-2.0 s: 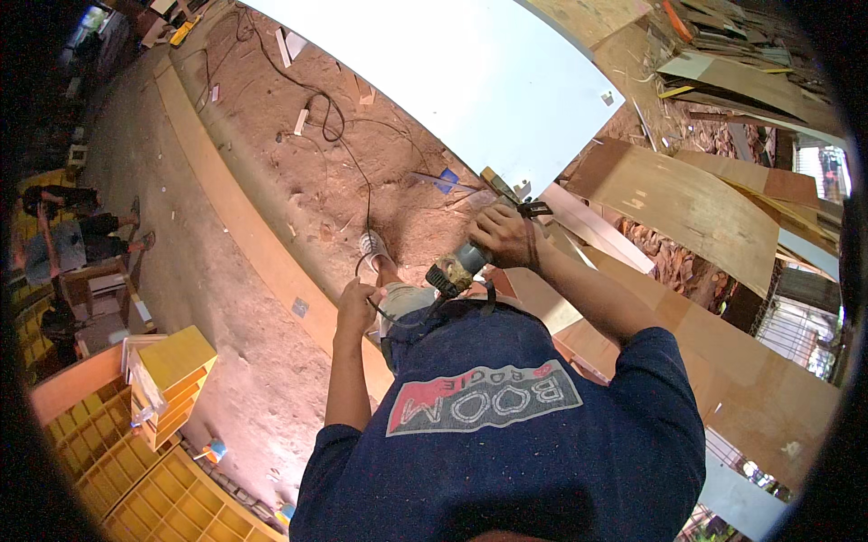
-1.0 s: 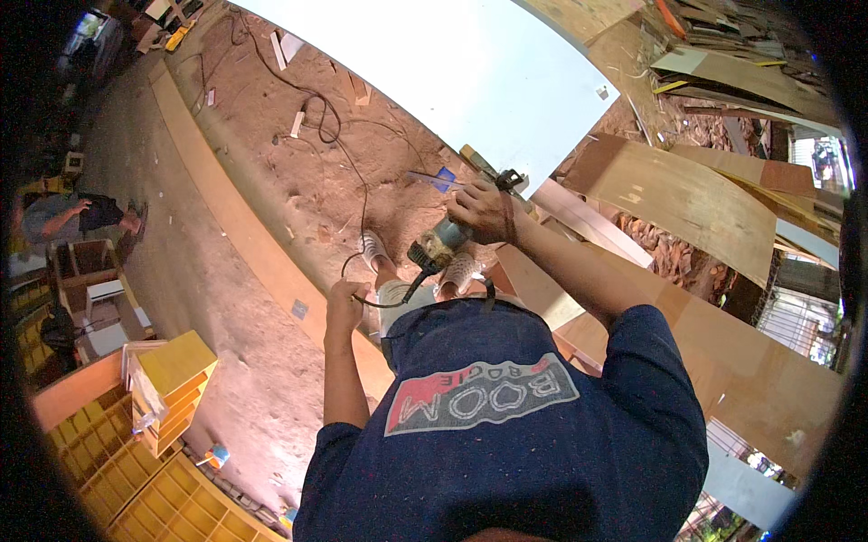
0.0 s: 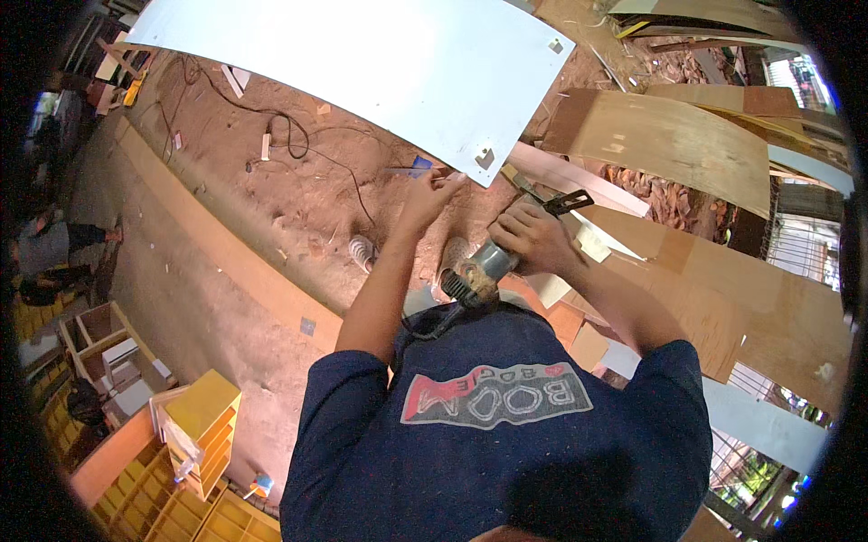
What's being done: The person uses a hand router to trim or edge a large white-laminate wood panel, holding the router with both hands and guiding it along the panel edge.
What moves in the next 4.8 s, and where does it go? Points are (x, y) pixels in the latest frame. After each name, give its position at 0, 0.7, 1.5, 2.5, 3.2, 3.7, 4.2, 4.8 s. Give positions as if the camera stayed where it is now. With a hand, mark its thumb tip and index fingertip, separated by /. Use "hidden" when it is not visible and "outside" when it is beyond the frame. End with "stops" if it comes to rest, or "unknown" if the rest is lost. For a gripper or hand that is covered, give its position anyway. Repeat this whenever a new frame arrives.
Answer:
corded hand router with edge guide: (503, 252) (477, 243) (449, 228) (421, 217) (506, 254) (462, 237) (446, 226) (415, 206)
left hand: (464, 179)/(455, 176) (439, 193)/(434, 186) (408, 240)/(403, 230) (367, 211)/(368, 207) (467, 169)/(466, 175) (364, 210)/(386, 222) (361, 228)/(382, 230) (390, 244)/(403, 249)
right hand: (510, 255)/(498, 232) (481, 243)/(469, 226) (456, 222)/(443, 209) (431, 214)/(421, 201) (514, 257)/(504, 232) (471, 231)/(459, 218) (450, 219)/(440, 207) (421, 198)/(409, 187)

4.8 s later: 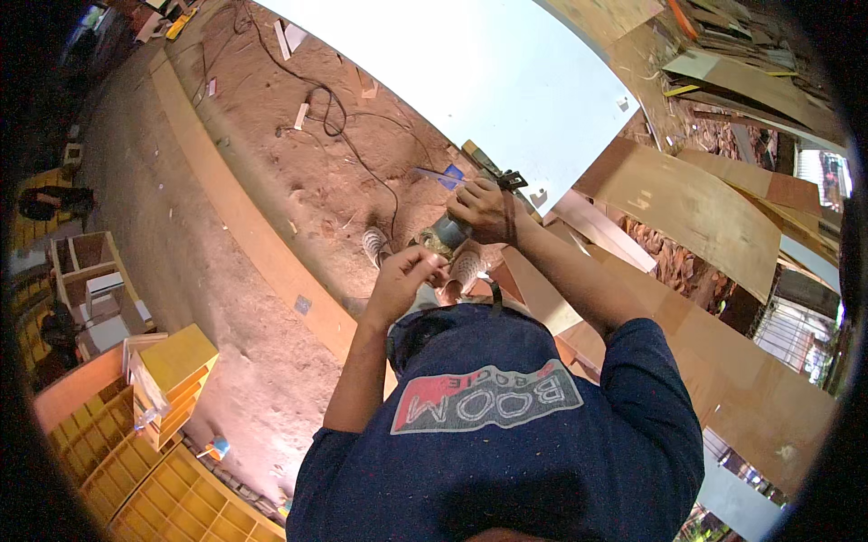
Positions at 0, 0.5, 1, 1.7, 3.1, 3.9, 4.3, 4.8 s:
corded hand router with edge guide: (458, 224) (442, 209) (414, 186) (391, 156) (346, 102) (309, 73) (295, 59) (278, 50)
left hand: (433, 258)/(443, 265) (495, 284)/(495, 283) (491, 211)/(494, 201) (479, 168)/(481, 171) (453, 116)/(443, 113) (399, 93)/(405, 88) (408, 98)/(409, 95) (380, 69)/(383, 67)
right hand: (465, 217)/(458, 204) (449, 206)/(441, 191) (425, 185)/(414, 169) (406, 153)/(394, 140) (360, 98)/(344, 83) (321, 71)/(308, 60) (304, 54)/(293, 44) (286, 45)/(279, 37)

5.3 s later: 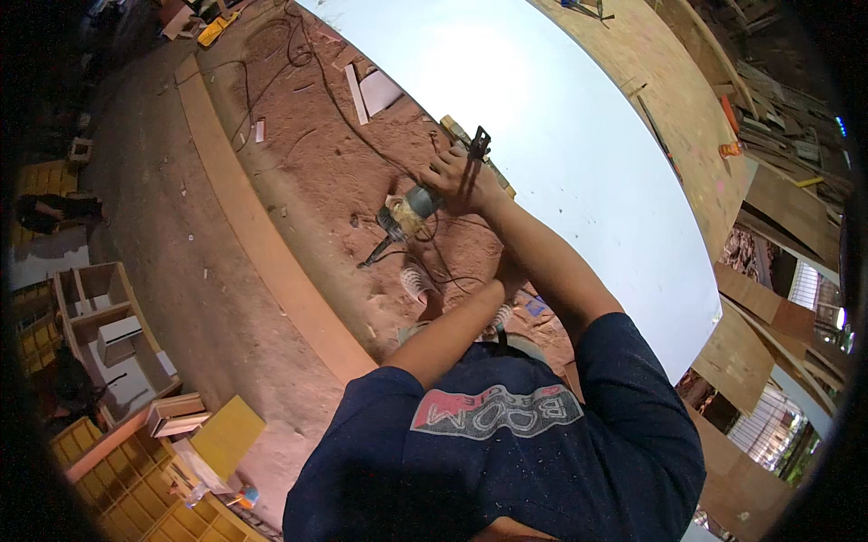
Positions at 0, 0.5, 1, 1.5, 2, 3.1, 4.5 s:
corded hand router with edge guide: (429, 194) (402, 159) (376, 134) (352, 115) (325, 89) (295, 57) (272, 32)
left hand: (544, 264)/(536, 236) (506, 200)/(508, 192) (486, 184)/(483, 176) (453, 154)/(457, 149) (423, 128)/(421, 115) (396, 111)/(400, 101) (355, 62)/(360, 58)
right hand: (440, 188)/(428, 173) (412, 154)/(403, 139) (389, 129)/(380, 113) (366, 114)/(353, 99) (337, 88)/(326, 74) (302, 53)/(299, 44) (280, 30)/(273, 20)

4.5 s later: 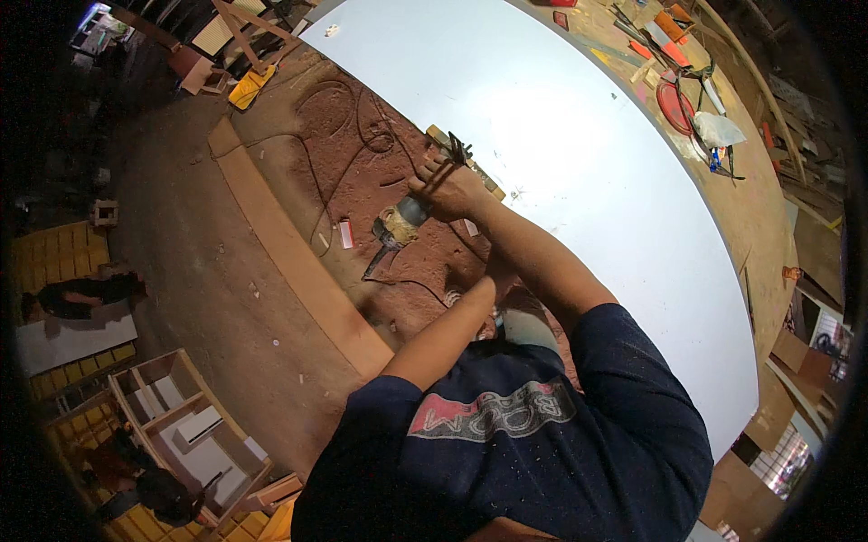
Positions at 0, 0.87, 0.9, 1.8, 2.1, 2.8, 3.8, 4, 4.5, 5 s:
corded hand router with edge guide: (419, 205) (377, 167) (376, 165) (328, 121) (322, 114) (299, 95) (283, 77) (274, 70) (315, 63) (383, 83)
left hand: (528, 250)/(526, 234) (457, 181)/(466, 177) (459, 183)/(465, 178) (408, 139)/(405, 131) (396, 131)/(393, 123) (385, 112)/(384, 103) (403, 133)/(413, 135) (384, 122)/(399, 124) (254, 79)/(257, 71) (336, 72)/(359, 75)
right hand: (429, 199)/(417, 184) (388, 164)/(376, 146) (386, 162)/(375, 145) (341, 116)/(335, 111) (331, 104)/(325, 99) (307, 90)/(301, 84) (290, 73)/(283, 67) (281, 66)/(272, 58) (328, 62)/(314, 44) (389, 101)/(411, 70)

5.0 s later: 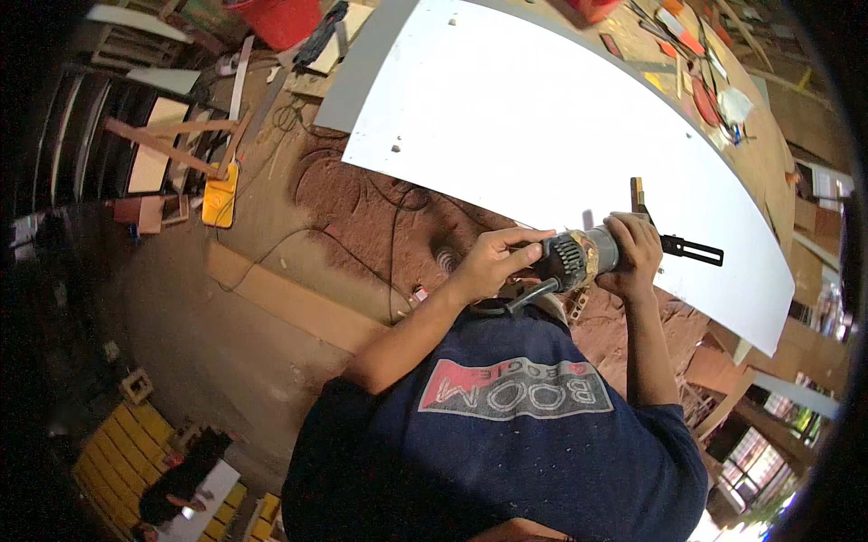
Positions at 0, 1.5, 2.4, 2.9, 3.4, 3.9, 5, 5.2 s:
corded hand router with edge guide: (599, 251) (634, 332) (617, 394) (650, 389) (662, 375) (629, 400) stops
left hand: (537, 248)/(552, 236) (343, 157)/(346, 158) (534, 271)/(568, 242) (549, 273)/(577, 257) (553, 234)/(556, 232) (582, 234)/(577, 238) (558, 229)/(600, 180) (561, 231)/(602, 183)
right hand: (591, 255)/(609, 221) (618, 327)/(655, 319) (603, 386)/(635, 395) (643, 386)/(665, 388) (653, 376)/(678, 373) (619, 398)/(646, 399) (625, 396)/(650, 398) (621, 390)/(645, 395)

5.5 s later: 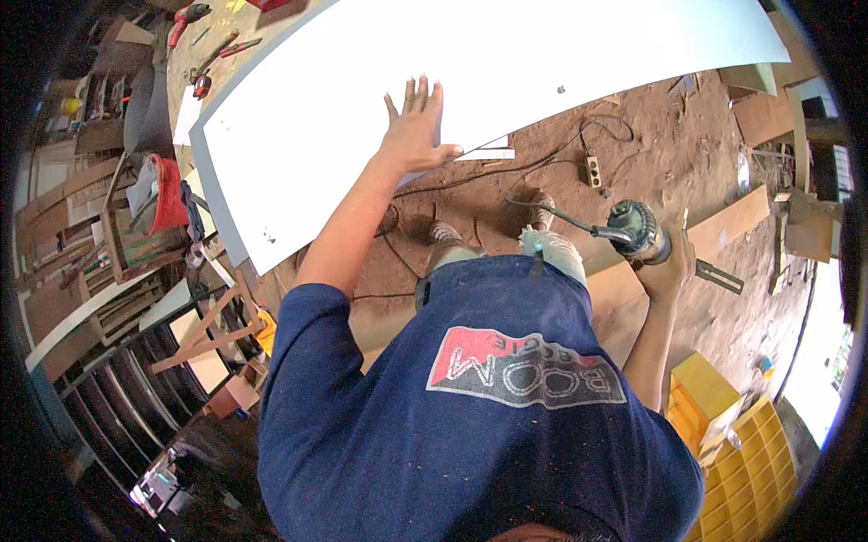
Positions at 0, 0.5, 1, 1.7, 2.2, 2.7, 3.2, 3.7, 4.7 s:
corded hand router with edge guide: (642, 234) (619, 265) (613, 274) (603, 269) (595, 264) (600, 272) (606, 265) (655, 225) (544, 126)
left hand: (457, 152)/(434, 81) (480, 136)/(458, 76) (479, 138)/(454, 80) (448, 158)/(424, 101) (457, 154)/(426, 98) (475, 140)/(443, 82) (432, 198)/(415, 156) (528, 167)/(533, 123) (428, 188)/(424, 175)
right hand: (630, 242)/(660, 225) (605, 271)/(640, 255) (601, 277)/(634, 264) (591, 275)/(625, 261) (591, 269)/(620, 253) (594, 276)/(623, 260) (601, 269)/(628, 255) (644, 232)/(671, 211) (549, 133)/(545, 93)

